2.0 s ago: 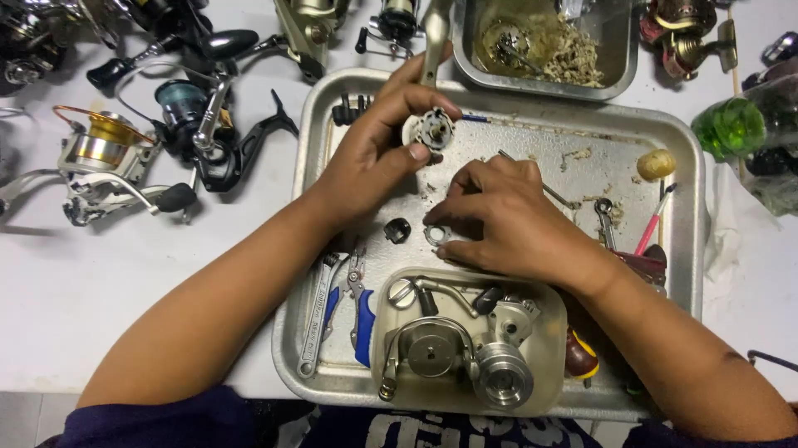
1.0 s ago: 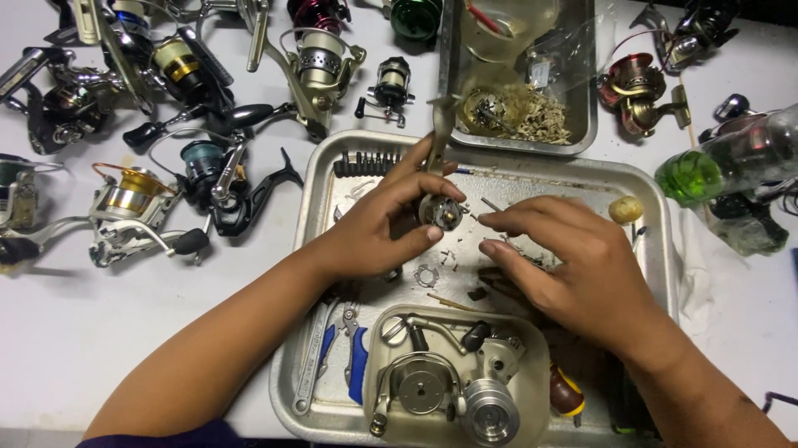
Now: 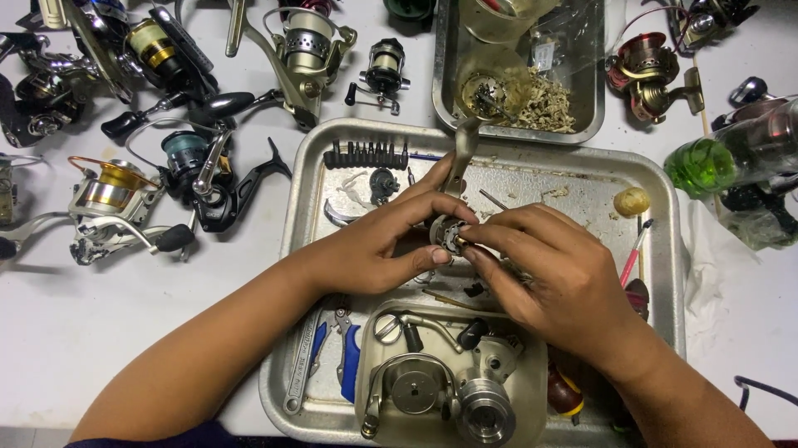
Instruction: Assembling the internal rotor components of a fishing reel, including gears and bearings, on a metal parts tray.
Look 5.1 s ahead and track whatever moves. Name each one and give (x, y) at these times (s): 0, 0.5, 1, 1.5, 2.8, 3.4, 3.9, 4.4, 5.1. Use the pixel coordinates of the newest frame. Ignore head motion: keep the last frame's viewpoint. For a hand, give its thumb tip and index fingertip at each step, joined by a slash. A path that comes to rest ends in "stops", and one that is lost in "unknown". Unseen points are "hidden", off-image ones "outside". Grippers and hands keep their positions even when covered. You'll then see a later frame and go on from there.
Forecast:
right hand: (469, 249)/(465, 233) (470, 253)/(464, 237) (477, 257)/(482, 246) (472, 254)/(479, 252) (474, 256)/(478, 248) (476, 263)/(476, 250) (480, 260)/(481, 254) (481, 260)/(484, 256) (480, 249)/(486, 247)

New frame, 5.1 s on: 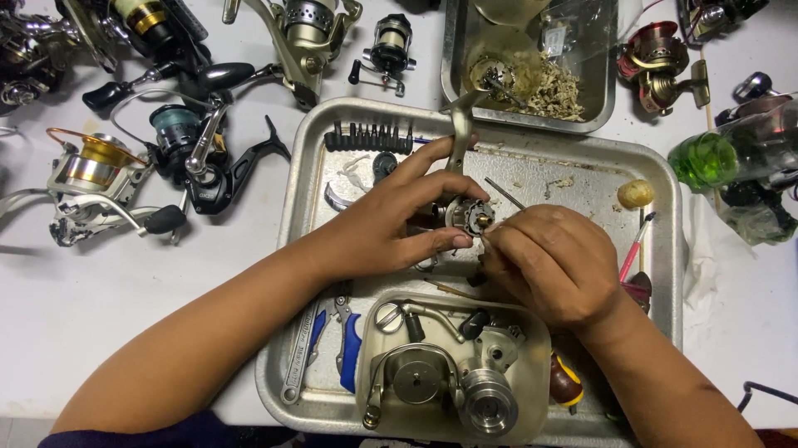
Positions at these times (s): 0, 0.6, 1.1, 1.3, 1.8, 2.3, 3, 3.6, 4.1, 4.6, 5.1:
silver fishing reel body with stem: (463, 210) (462, 210) (465, 216) (464, 220) (463, 223) (471, 220) (500, 211) (540, 221) (509, 256) (522, 246) (549, 220)
left hand: (461, 243)/(482, 203) (462, 242)/(480, 203) (458, 247)/(480, 205) (459, 247)/(481, 212) (458, 250)/(479, 215) (462, 241)/(488, 211) (489, 238)/(522, 196) (478, 290)/(476, 235) (464, 296)/(474, 262) (465, 293)/(471, 253) (490, 298)/(483, 233)
right hand: (493, 238)/(498, 236) (488, 239)/(495, 235) (493, 243)/(502, 222) (493, 238)/(498, 226) (489, 241)/(497, 226) (476, 262)/(501, 214) (533, 202)/(496, 178) (536, 260)/(578, 195) (524, 299)/(557, 238) (538, 286)/(568, 218) (557, 255)/(587, 189)

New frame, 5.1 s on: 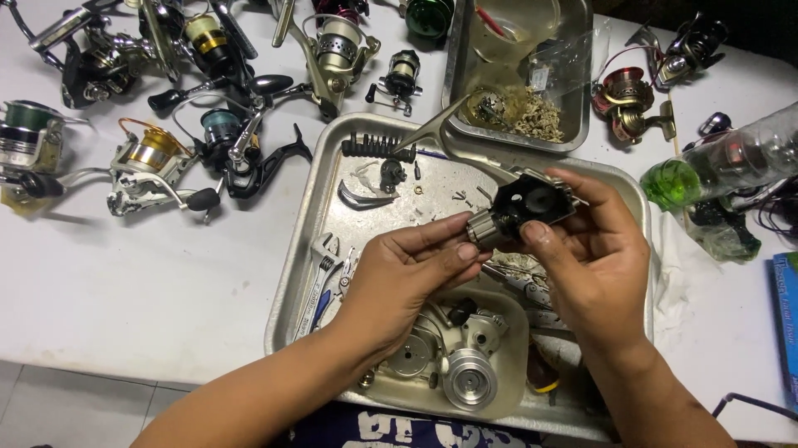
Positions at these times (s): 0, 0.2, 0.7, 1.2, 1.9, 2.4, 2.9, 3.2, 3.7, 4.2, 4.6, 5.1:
silver fishing reel body with stem: (520, 200) (524, 197) (533, 185) (534, 184) (535, 186) (534, 186) (529, 186) (521, 185) (522, 186) (533, 189) (527, 191) (530, 200)
left hand: (470, 259)/(469, 216) (476, 250)/(477, 209) (484, 243)/(487, 203) (483, 240)/(485, 216) (483, 236)/(484, 216) (480, 236)/(481, 217) (480, 235)/(478, 213) (482, 228)/(482, 204) (485, 230)/(483, 205) (488, 236)/(487, 210) (507, 235)/(507, 204) (537, 238)/(539, 202)
right hand: (526, 229)/(550, 177) (537, 221)/(559, 171) (547, 212)/(561, 165) (547, 209)/(561, 164) (546, 211)/(568, 167) (545, 215)/(567, 169) (539, 215)/(557, 170) (536, 210)/(544, 177) (534, 209)/(542, 176) (536, 218)/(561, 175) (531, 221)/(524, 181) (537, 225)/(524, 216)

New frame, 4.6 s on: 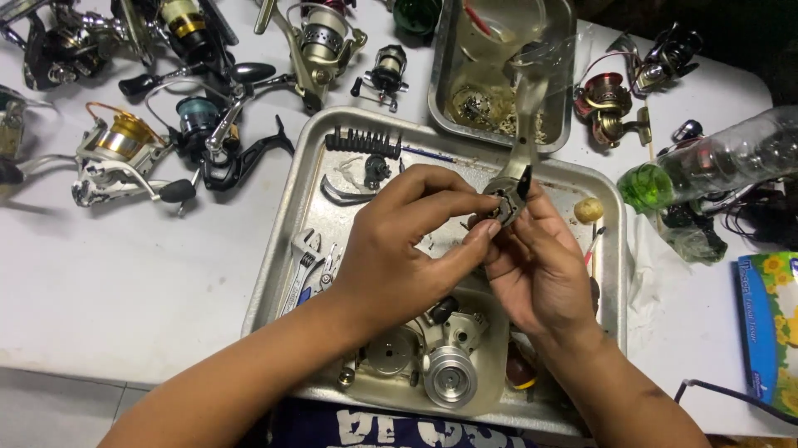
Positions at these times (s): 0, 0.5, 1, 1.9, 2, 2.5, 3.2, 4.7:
silver fishing reel body with stem: (512, 187) (514, 197) (514, 192) (485, 232) (485, 236) (483, 241) stops
left hand: (492, 229)/(493, 198) (521, 233)/(525, 197) (515, 230)/(536, 164) (475, 265)/(498, 215) (478, 267)/(497, 219) (477, 274)/(495, 225) (478, 274)/(494, 223) (475, 278)/(496, 229)
right hand: (515, 217)/(509, 178) (520, 222)/(508, 213) (518, 220)/(504, 215) (504, 256)/(510, 227) (501, 255)/(504, 230) (499, 258)/(500, 235) (500, 253)/(499, 240) (511, 256)/(501, 242)

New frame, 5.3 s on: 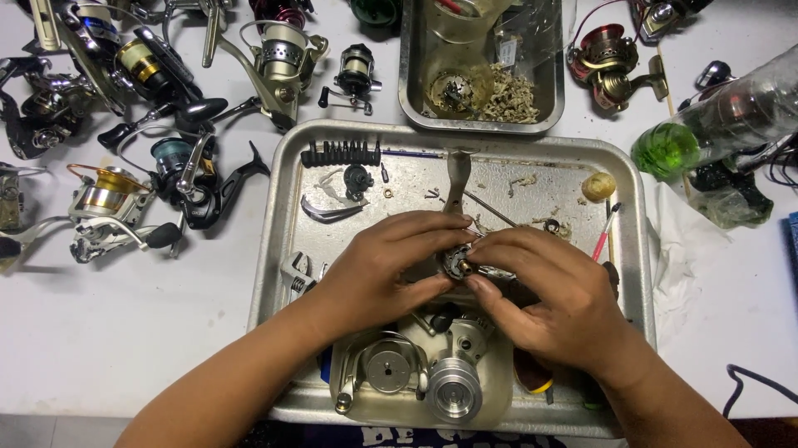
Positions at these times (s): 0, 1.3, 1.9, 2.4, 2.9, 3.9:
silver fishing reel body with stem: (456, 256) (452, 256) (451, 252) (449, 254) (443, 252) (437, 248)
left hand: (456, 284)/(466, 236) (455, 285)/(463, 239) (450, 284)/(465, 233) (443, 280)/(463, 233) (442, 277)/(461, 234) (440, 279)/(451, 229)
right hand: (470, 276)/(472, 259) (465, 279)/(465, 257) (460, 285)/(467, 248) (456, 282)/(468, 254) (457, 282)/(467, 250) (451, 278)/(460, 267)

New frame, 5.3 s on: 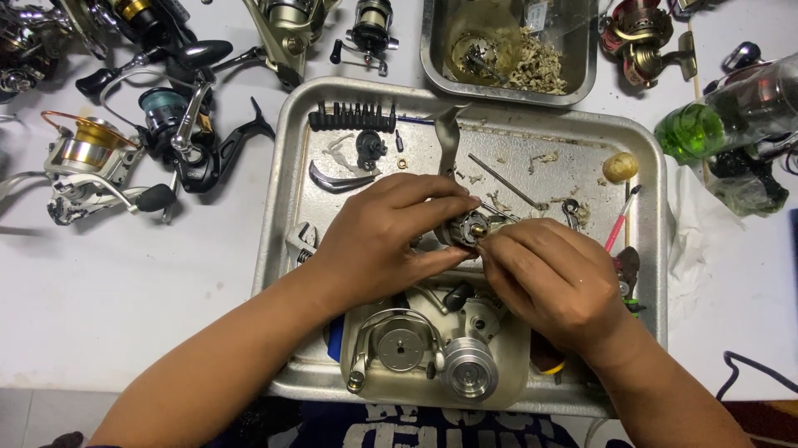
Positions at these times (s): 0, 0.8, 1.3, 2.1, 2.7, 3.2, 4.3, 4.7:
silver fishing reel body with stem: (461, 225) (457, 228) (457, 227) (467, 235) (469, 239) (464, 206) (496, 197) (493, 200)
left hand: (463, 253)/(472, 202) (468, 260)/(472, 204) (463, 257)/(469, 204) (464, 264)/(482, 214) (466, 256)/(482, 218) (465, 248)/(475, 187) (442, 201)/(446, 178) (439, 193)/(444, 186)
right hand: (485, 249)/(489, 245) (486, 247)/(491, 247) (479, 248)/(486, 244) (471, 260)/(488, 243) (480, 263)/(487, 243) (473, 274)/(502, 189) (497, 239)/(512, 179) (496, 239)/(511, 181)

